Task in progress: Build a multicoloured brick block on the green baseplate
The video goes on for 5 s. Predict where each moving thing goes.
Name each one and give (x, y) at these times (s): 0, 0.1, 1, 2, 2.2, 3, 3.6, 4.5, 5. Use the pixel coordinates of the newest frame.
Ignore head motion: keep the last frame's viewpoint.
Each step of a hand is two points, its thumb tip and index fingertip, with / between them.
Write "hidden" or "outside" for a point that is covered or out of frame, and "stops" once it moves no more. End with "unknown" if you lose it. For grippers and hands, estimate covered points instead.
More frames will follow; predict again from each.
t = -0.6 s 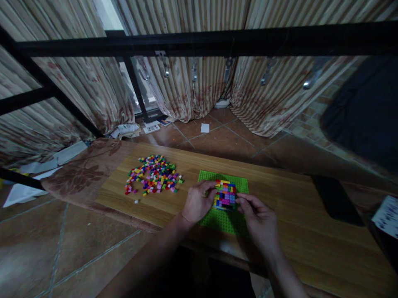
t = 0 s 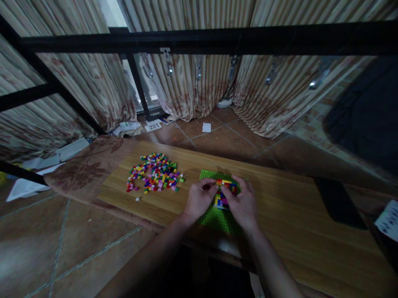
left hand: (218, 186)/(218, 184) (218, 186)/(218, 184) (216, 179)/(215, 177) (224, 183)/(218, 173) (212, 179)/(209, 171) (140, 199)/(148, 196) (140, 197)/(145, 195) stops
right hand: (224, 186)/(231, 177) (223, 186)/(229, 177) (242, 180)/(240, 174) (239, 184)/(234, 173) (254, 188)/(245, 176) (183, 213)/(184, 206) (170, 191)/(167, 188) (170, 179)/(170, 179) (168, 174)/(165, 172)

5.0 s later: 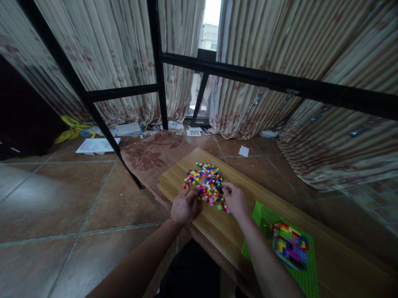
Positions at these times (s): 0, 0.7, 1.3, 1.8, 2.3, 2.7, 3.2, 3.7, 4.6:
small lime green brick: (223, 188) (226, 213) (317, 265) (304, 248) (305, 248) (307, 249) (283, 231) (281, 230) hidden
left hand: (194, 199)/(197, 199) (193, 197)/(196, 197) (249, 231)/(255, 228) (290, 256)/(298, 244) (292, 258)/(297, 244) (292, 260)/(297, 246) (281, 239)/(286, 231) (283, 241)/(287, 233) (281, 243)/(287, 233)
right hand: (224, 189)/(219, 185) (233, 215)/(228, 212) (330, 277)/(320, 267) (319, 258)/(311, 252) (320, 258)/(311, 251) (320, 258)/(313, 253) (297, 241)/(288, 234) (297, 240)/(287, 232) (289, 245)/(284, 230)

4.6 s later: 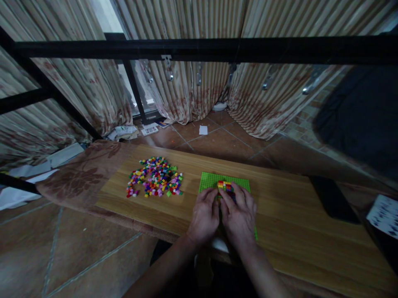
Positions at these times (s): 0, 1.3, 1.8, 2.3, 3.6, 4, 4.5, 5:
small yellow brick: hidden hidden hidden (178, 169) (234, 194) (224, 190) (225, 191) hidden
left hand: (217, 202)/(221, 191) (140, 204)/(138, 193) (132, 183)/(128, 178) (134, 182)/(133, 178) (197, 202)/(198, 189) (218, 202)/(220, 188) (220, 206)/(224, 192) (222, 206)/(226, 193)
right hand: (223, 200)/(220, 190) (184, 217)/(181, 207) (172, 198)/(170, 188) (177, 170)/(174, 169) (237, 199)/(232, 193) (228, 196)/(220, 188) (229, 195)/(225, 189) (229, 195)/(224, 194)

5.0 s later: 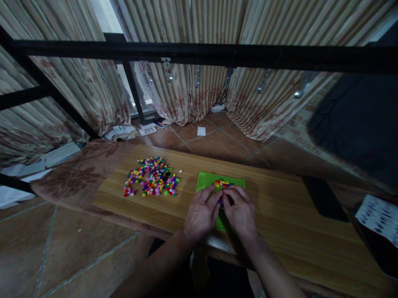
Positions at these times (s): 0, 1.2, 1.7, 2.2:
left hand: (218, 205)/(222, 192) (163, 206)/(164, 194) (131, 192)/(124, 183) (139, 188)/(136, 177)
right hand: (225, 194)/(221, 193) (208, 233)/(201, 228) (173, 208)/(170, 197) (162, 182)/(160, 177)

